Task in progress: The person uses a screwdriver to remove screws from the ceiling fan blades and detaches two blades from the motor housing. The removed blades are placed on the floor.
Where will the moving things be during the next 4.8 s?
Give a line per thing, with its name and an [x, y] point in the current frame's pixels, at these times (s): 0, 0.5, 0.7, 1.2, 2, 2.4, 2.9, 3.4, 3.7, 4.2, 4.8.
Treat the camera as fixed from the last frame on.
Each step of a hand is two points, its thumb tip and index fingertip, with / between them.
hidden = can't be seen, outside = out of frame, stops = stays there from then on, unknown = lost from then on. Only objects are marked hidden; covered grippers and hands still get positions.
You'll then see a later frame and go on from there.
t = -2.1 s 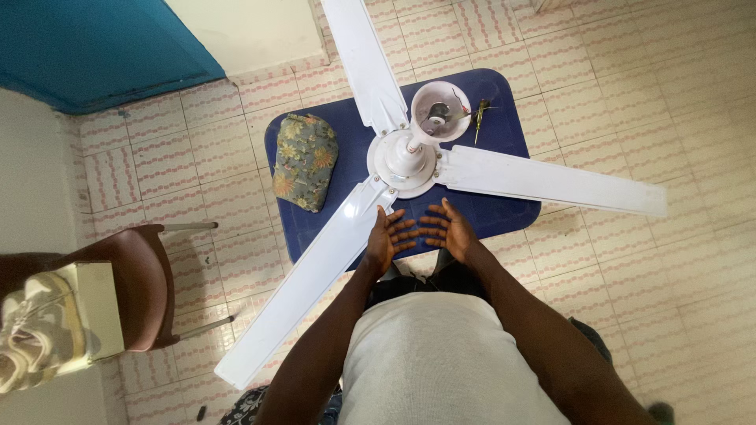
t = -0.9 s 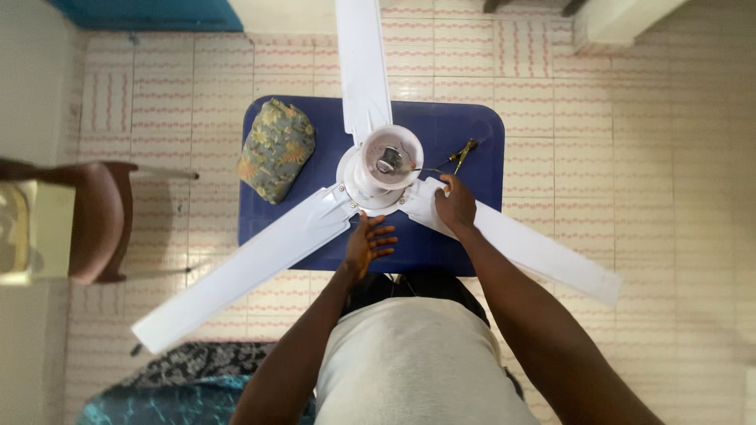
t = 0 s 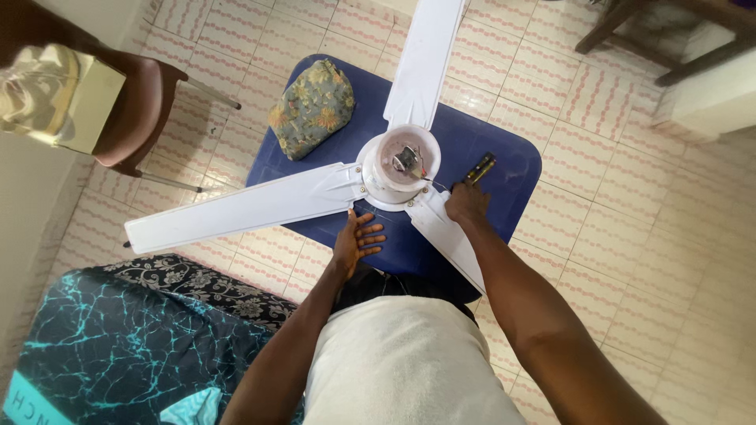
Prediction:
screwdriver with thick black and yellow handle: [474, 174] [437, 182] [442, 180] [417, 192] [366, 215] [337, 192] [353, 206] [353, 184] [353, 178] [358, 185] hidden
left hand: [349, 211]/[372, 216] [365, 215]/[382, 223] [365, 220]/[381, 227] [355, 225]/[372, 230] [378, 224]/[382, 220] [369, 204]/[380, 213] [369, 201]/[378, 205] [367, 202]/[374, 193] [369, 202]/[376, 188] [356, 180]/[361, 162] [349, 184]/[354, 170]
right hand: [456, 201]/[453, 194] [447, 201]/[449, 194] [452, 187]/[455, 179] [454, 188]/[454, 179] [384, 219]/[380, 220] [367, 211]/[367, 217] [377, 216]/[381, 215] [382, 199]/[390, 198] [377, 195]/[385, 194] [391, 179]/[386, 194] [382, 185]/[391, 191]

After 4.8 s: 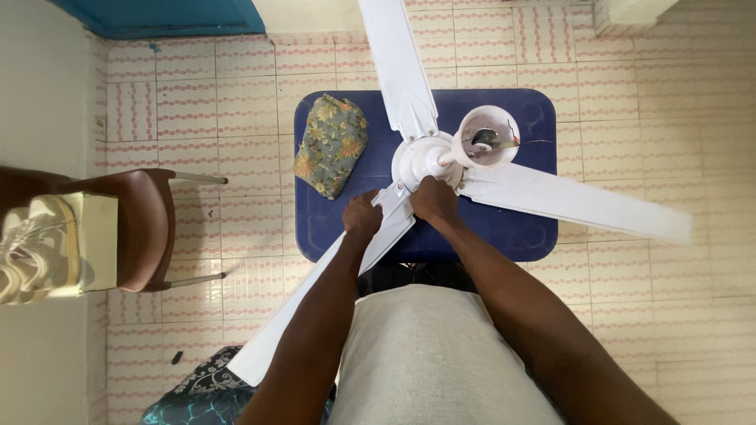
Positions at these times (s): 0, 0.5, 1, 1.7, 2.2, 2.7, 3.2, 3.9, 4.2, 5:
left hand: [380, 206]/[376, 192] [381, 206]/[377, 192] [403, 207]/[404, 193] [408, 216]/[402, 209] [409, 212]/[403, 211] [407, 215]/[403, 211] [410, 207]/[416, 197] [411, 204]/[415, 194] [409, 202]/[415, 195] [418, 202]/[413, 195]
right hand: [415, 193]/[423, 194] [419, 196]/[421, 195] [418, 195]/[423, 195] [412, 199]/[418, 197] [412, 200]/[414, 204] [412, 206]/[413, 208] [419, 200]/[425, 192] [423, 195]/[425, 179] [426, 198]/[429, 177] [428, 203]/[428, 179]

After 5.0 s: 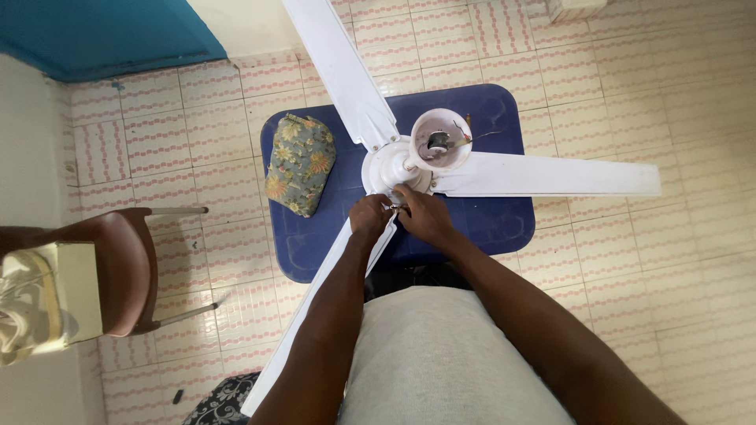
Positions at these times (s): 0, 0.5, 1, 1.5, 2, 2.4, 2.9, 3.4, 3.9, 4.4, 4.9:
right hand: [401, 210]/[397, 187] [398, 213]/[397, 187] [393, 212]/[397, 198] [396, 209]/[397, 188] [397, 208]/[395, 187] [392, 207]/[392, 190] [395, 211]/[393, 187] [386, 206]/[389, 194] [389, 208]/[390, 189] [390, 206]/[390, 192] [405, 206]/[405, 203]

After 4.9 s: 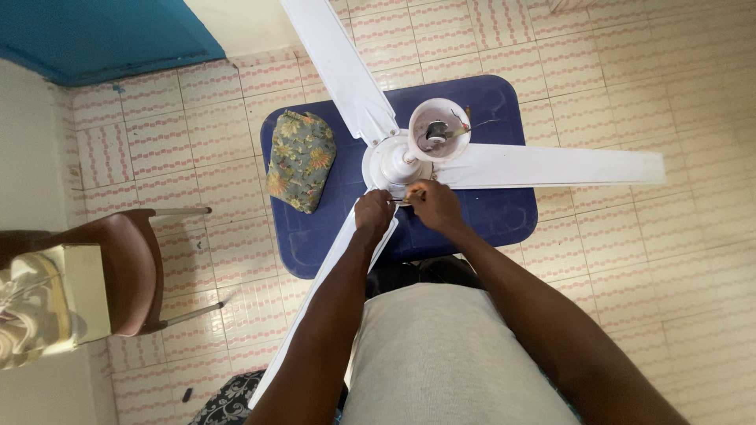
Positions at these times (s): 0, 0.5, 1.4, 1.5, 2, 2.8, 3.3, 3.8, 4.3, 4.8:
screwdriver with thick black and yellow handle: [406, 199] [433, 221] [419, 231] [426, 231] [423, 227] [464, 178] [484, 123] [473, 113] [467, 122] [496, 117]
left hand: [395, 202]/[390, 199] [384, 206]/[384, 202] [390, 208]/[384, 204] [390, 210]/[382, 201] [391, 209]/[385, 206] [452, 181]/[452, 188] [469, 159]/[460, 159] [467, 160]/[458, 161] [467, 173]/[459, 174] [453, 189]/[446, 188]
right hand: [410, 198]/[410, 195] [440, 224]/[435, 220] [433, 227]/[425, 234] [428, 222]/[428, 238] [421, 225]/[424, 236] [457, 182]/[461, 181] [480, 126]/[484, 123] [470, 117]/[477, 116] [461, 124]/[467, 120] [489, 121]/[491, 124]

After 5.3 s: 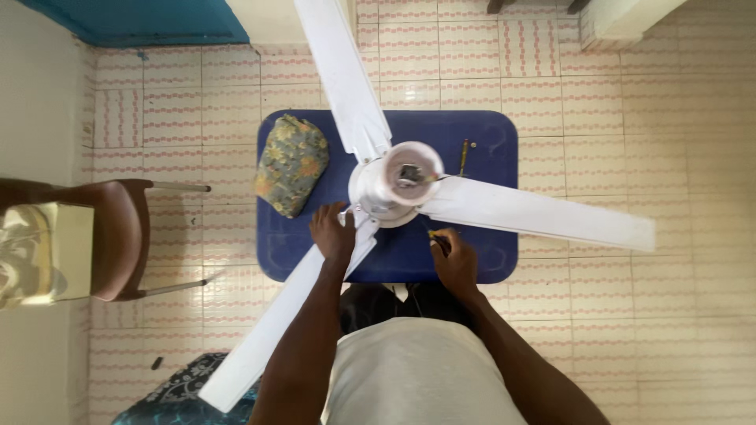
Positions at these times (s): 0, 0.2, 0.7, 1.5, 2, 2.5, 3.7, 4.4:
white three-blade ceiling fan: [386, 190] [389, 186] [401, 188] stops
screwdriver with thick black and yellow handle: [433, 236] [389, 225] [376, 215] [362, 210] hidden hidden hidden hidden
left hand: [349, 213]/[343, 206] [359, 206]/[360, 199] [370, 206]/[364, 195] [372, 210]/[366, 205] [367, 213]/[364, 211] [372, 214]/[367, 215] [371, 211]/[367, 206] [369, 213]/[368, 207]
right hand: [432, 242]/[436, 235] [389, 231]/[392, 223] [374, 217]/[378, 212] [362, 213]/[374, 210] [362, 216]/[357, 204] [368, 214]/[376, 213] [366, 211]/[362, 198] [367, 214]/[375, 213]

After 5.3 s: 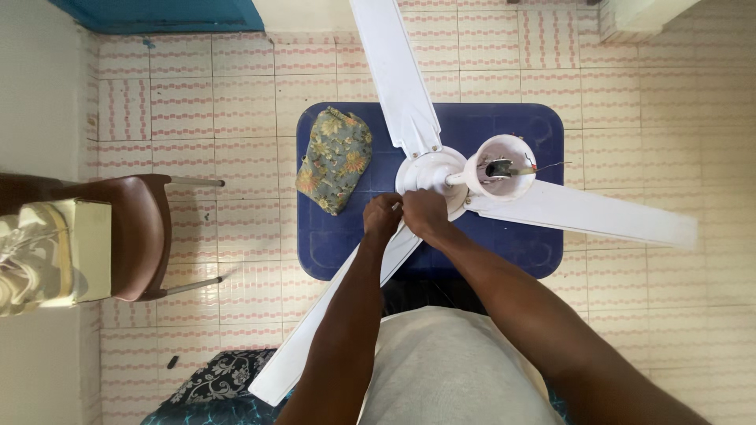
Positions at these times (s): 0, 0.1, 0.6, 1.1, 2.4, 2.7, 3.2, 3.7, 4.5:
right hand: [404, 209]/[409, 209] [405, 208]/[408, 211] [402, 206]/[415, 209] [408, 209]/[409, 208] [410, 210]/[418, 207] [410, 213]/[412, 217] [406, 205]/[400, 188] [401, 214]/[399, 199] [407, 211]/[405, 209]

